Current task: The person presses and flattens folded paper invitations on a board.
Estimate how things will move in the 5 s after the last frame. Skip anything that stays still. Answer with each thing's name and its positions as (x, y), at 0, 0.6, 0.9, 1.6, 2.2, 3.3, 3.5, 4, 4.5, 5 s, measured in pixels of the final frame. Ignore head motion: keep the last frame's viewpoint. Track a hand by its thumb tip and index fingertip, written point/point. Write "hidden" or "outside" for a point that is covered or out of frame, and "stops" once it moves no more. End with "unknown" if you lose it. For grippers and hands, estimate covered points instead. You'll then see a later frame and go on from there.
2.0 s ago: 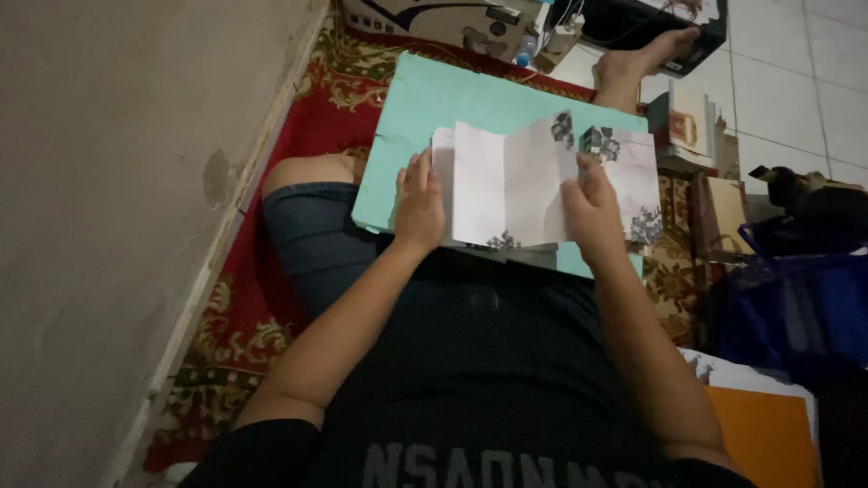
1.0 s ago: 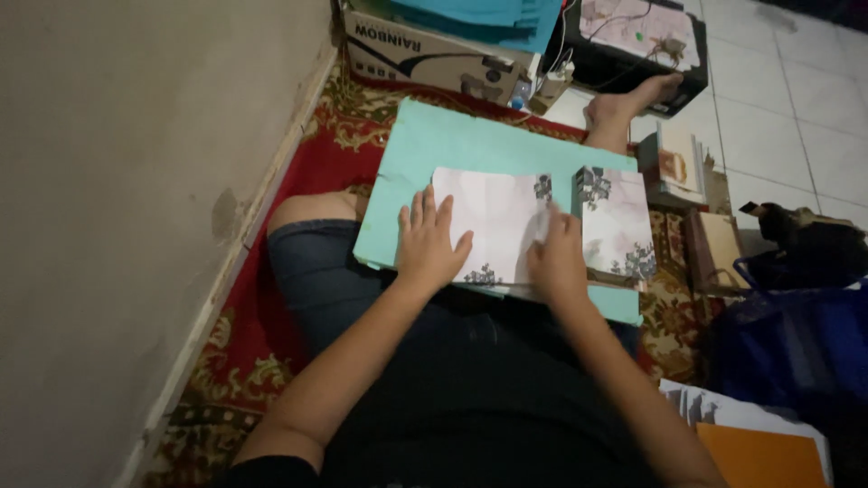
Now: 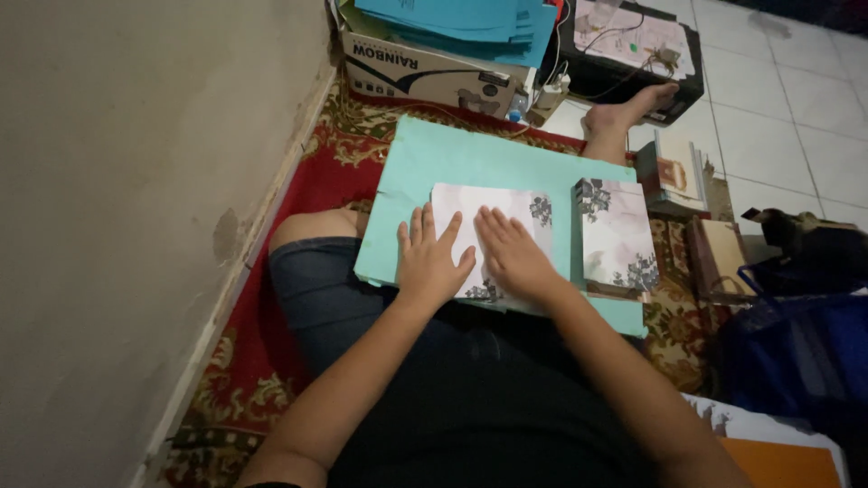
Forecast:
left hand: (473, 250)/(457, 215) (473, 249)/(460, 216) (473, 252)/(459, 218) (471, 248)/(459, 215) (471, 248)/(461, 216) (475, 251)/(471, 217) (476, 254)/(473, 220) (475, 254)/(466, 217) (474, 259)/(466, 219) (492, 217)/(494, 192)
right hand: (486, 255)/(473, 220) (483, 270)/(472, 234) (484, 246)/(476, 213) (481, 253)/(473, 219) (483, 277)/(473, 241) (484, 279)/(481, 240) (481, 252)/(478, 215) (485, 271)/(483, 234) (478, 234)/(478, 199) (492, 260)/(493, 224)

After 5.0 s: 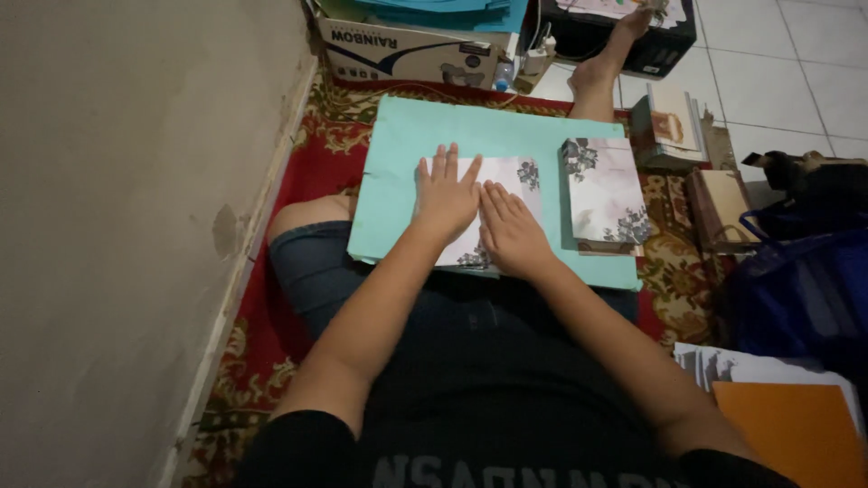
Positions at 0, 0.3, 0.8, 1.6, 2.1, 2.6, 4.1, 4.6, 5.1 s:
left hand: (478, 184)/(479, 160) (477, 255)/(479, 223) (523, 340)/(519, 347) (459, 213)/(452, 185) (463, 214)/(450, 185) (463, 212)/(448, 185) (464, 214)/(451, 187) (479, 202)/(478, 174) (478, 226)/(480, 193)
right hand: (482, 227)/(480, 192) (483, 228)/(480, 192) (483, 228)/(480, 192) (479, 226)/(477, 193) (478, 235)/(475, 200) (474, 208)/(471, 177) (486, 200)/(485, 173) stops

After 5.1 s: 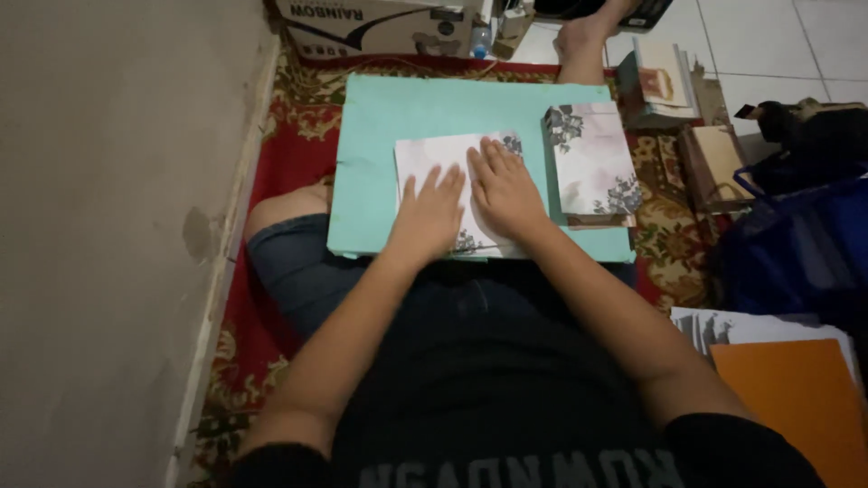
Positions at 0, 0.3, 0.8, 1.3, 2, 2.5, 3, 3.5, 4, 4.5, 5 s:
left hand: (462, 208)/(461, 173) (458, 199)/(460, 169) (438, 201)/(436, 170) (435, 201)/(429, 169) stops
right hand: (473, 183)/(469, 152) (475, 183)/(472, 150) (452, 196)/(439, 164) (453, 210)/(442, 179) (456, 193)/(451, 160) (458, 209)/(455, 175) (458, 214)/(455, 178) (457, 212)/(453, 176) (458, 198)/(453, 165) stops

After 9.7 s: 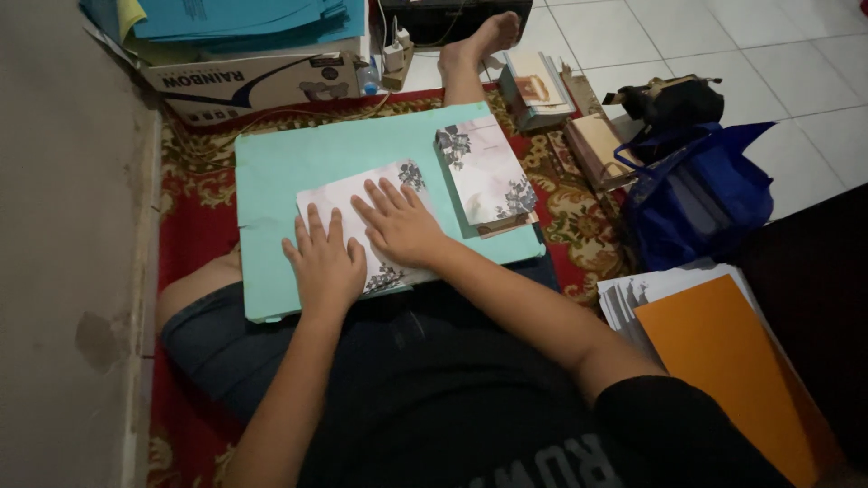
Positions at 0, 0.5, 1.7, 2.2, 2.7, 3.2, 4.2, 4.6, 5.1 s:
pink floral folded invitation: (487, 169) (487, 169) (487, 169) (487, 169) (487, 175) (481, 172) (377, 226) stops
left hand: (352, 244)/(334, 212) (352, 243)/(333, 211) (368, 225)/(364, 200) (335, 241)/(317, 214) (342, 244)/(330, 222) (332, 243)/(317, 222) (340, 242)/(312, 220) (341, 248)/(315, 220) (347, 246)/(332, 216)
right hand: (367, 228)/(352, 199) (366, 231)/(352, 200) (382, 240)/(368, 208) (387, 238)/(378, 219) (451, 197)/(472, 176) (484, 173)/(485, 164) (434, 205)/(425, 202) (431, 212)/(433, 182) (372, 242)/(353, 213)

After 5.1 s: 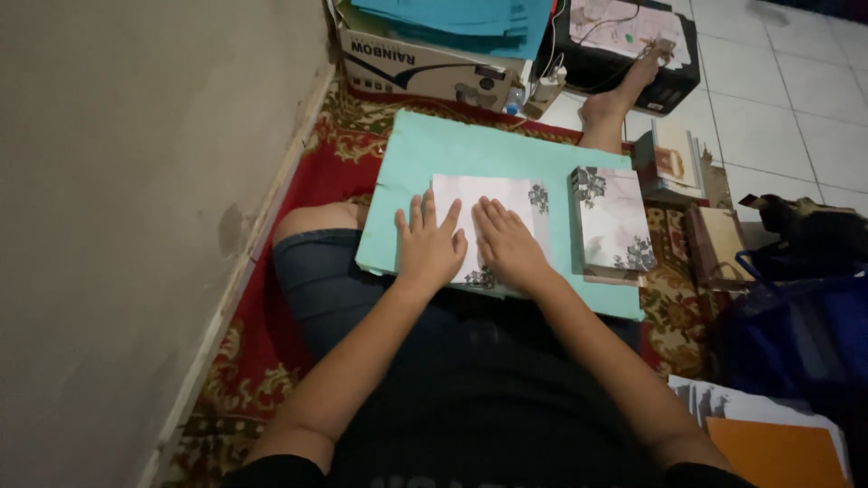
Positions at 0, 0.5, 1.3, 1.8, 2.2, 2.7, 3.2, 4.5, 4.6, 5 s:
left hand: (461, 234)/(458, 203) (462, 234)/(456, 202) (463, 232)/(452, 201) (462, 233)/(449, 200) (462, 234)/(448, 200) (464, 234)/(447, 200) (465, 235)/(446, 200) (466, 234)/(445, 200) (465, 232)/(445, 199) (492, 208)/(489, 182)
right hand: (480, 240)/(473, 208) (483, 229)/(477, 198) (481, 255)/(476, 222) (483, 232)/(479, 199) (483, 237)/(481, 204) (485, 274)/(473, 234) (483, 244)/(473, 212) (490, 224)/(493, 196) (513, 223)/(511, 200) (514, 227)/(513, 208)

